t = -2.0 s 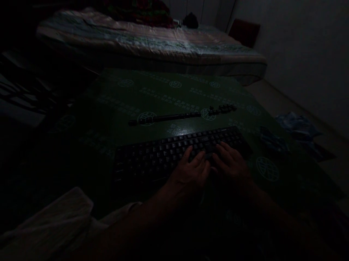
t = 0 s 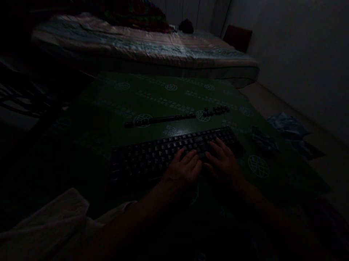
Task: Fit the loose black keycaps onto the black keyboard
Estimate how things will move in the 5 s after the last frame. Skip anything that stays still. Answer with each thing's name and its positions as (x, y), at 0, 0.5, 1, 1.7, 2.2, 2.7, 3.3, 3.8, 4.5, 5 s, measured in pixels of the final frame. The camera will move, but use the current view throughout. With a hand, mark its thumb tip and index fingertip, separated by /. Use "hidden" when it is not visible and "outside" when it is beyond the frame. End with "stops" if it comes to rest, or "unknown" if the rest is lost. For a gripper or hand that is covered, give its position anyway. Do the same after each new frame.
left hand: (200, 170)/(202, 165) (201, 168)/(202, 165) (197, 164)/(200, 160) (188, 161)/(190, 155) (189, 162)/(191, 158) (189, 163)/(190, 158) (190, 163)/(191, 159) (191, 166)/(195, 156) (191, 170)/(198, 157) (192, 170)/(198, 155)
right hand: (206, 163)/(205, 155) (207, 164)/(205, 156) (209, 164)/(208, 153) (201, 167)/(201, 157) (215, 162)/(216, 156) (200, 165)/(201, 157) (203, 167)/(203, 158) (221, 168)/(219, 159) (235, 147)/(234, 140) (232, 146)/(233, 139)

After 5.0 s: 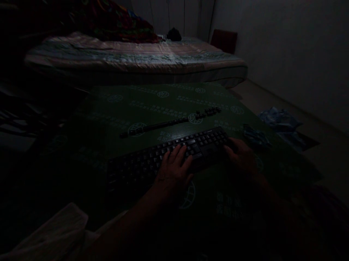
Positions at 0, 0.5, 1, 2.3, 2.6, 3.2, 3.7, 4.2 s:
black keycap: hidden hidden hidden hidden hidden (196, 115) (196, 129) (190, 181)
left hand: (188, 174)/(192, 158) (188, 173)/(192, 158) (184, 171)/(185, 156) (182, 174)/(179, 157) (183, 174)/(178, 157) (183, 174)/(180, 157) (180, 171)/(181, 157) (190, 180)/(190, 185)
right hand: (225, 146)/(225, 139) (226, 145)/(226, 138) (225, 143)/(225, 138) (202, 112)/(200, 112) (199, 112)/(197, 112) (194, 115)/(195, 112) (196, 128)/(194, 133) (195, 179)/(193, 188)

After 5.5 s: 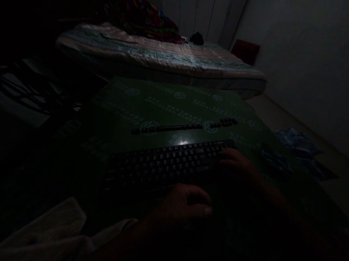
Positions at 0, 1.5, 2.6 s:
left hand: (211, 215)/(210, 210) (211, 220)/(212, 216) (204, 204)/(207, 203)
right hand: (223, 166)/(219, 166) (217, 176)/(215, 168) (236, 170)/(235, 160)

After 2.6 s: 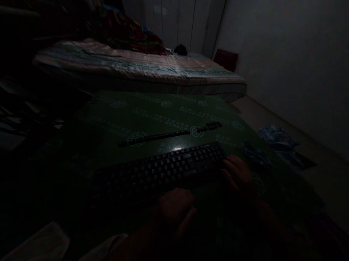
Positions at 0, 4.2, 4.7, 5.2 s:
right hand: (222, 172)/(220, 162) (218, 156)/(215, 156) (214, 162)/(211, 162) (215, 162)/(211, 162)

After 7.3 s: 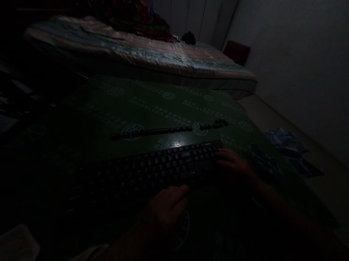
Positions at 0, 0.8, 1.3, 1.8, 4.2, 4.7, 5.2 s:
black keycap: hidden hidden hidden hidden (215, 122) (215, 120) (217, 136)
right hand: (222, 167)/(216, 164) (221, 169)/(215, 166) (216, 176)/(215, 168) (221, 174)/(220, 166) (217, 121)/(216, 121) (216, 122)/(216, 122) (219, 145)/(216, 143)

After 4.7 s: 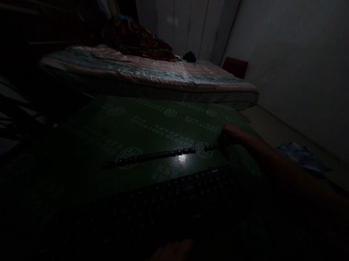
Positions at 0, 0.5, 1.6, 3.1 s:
black keycap: (222, 137) (227, 160) (230, 180) (232, 176)
right hand: (224, 140)/(223, 140) (232, 173)/(227, 170) (238, 204)/(234, 202) (239, 215)/(237, 201)

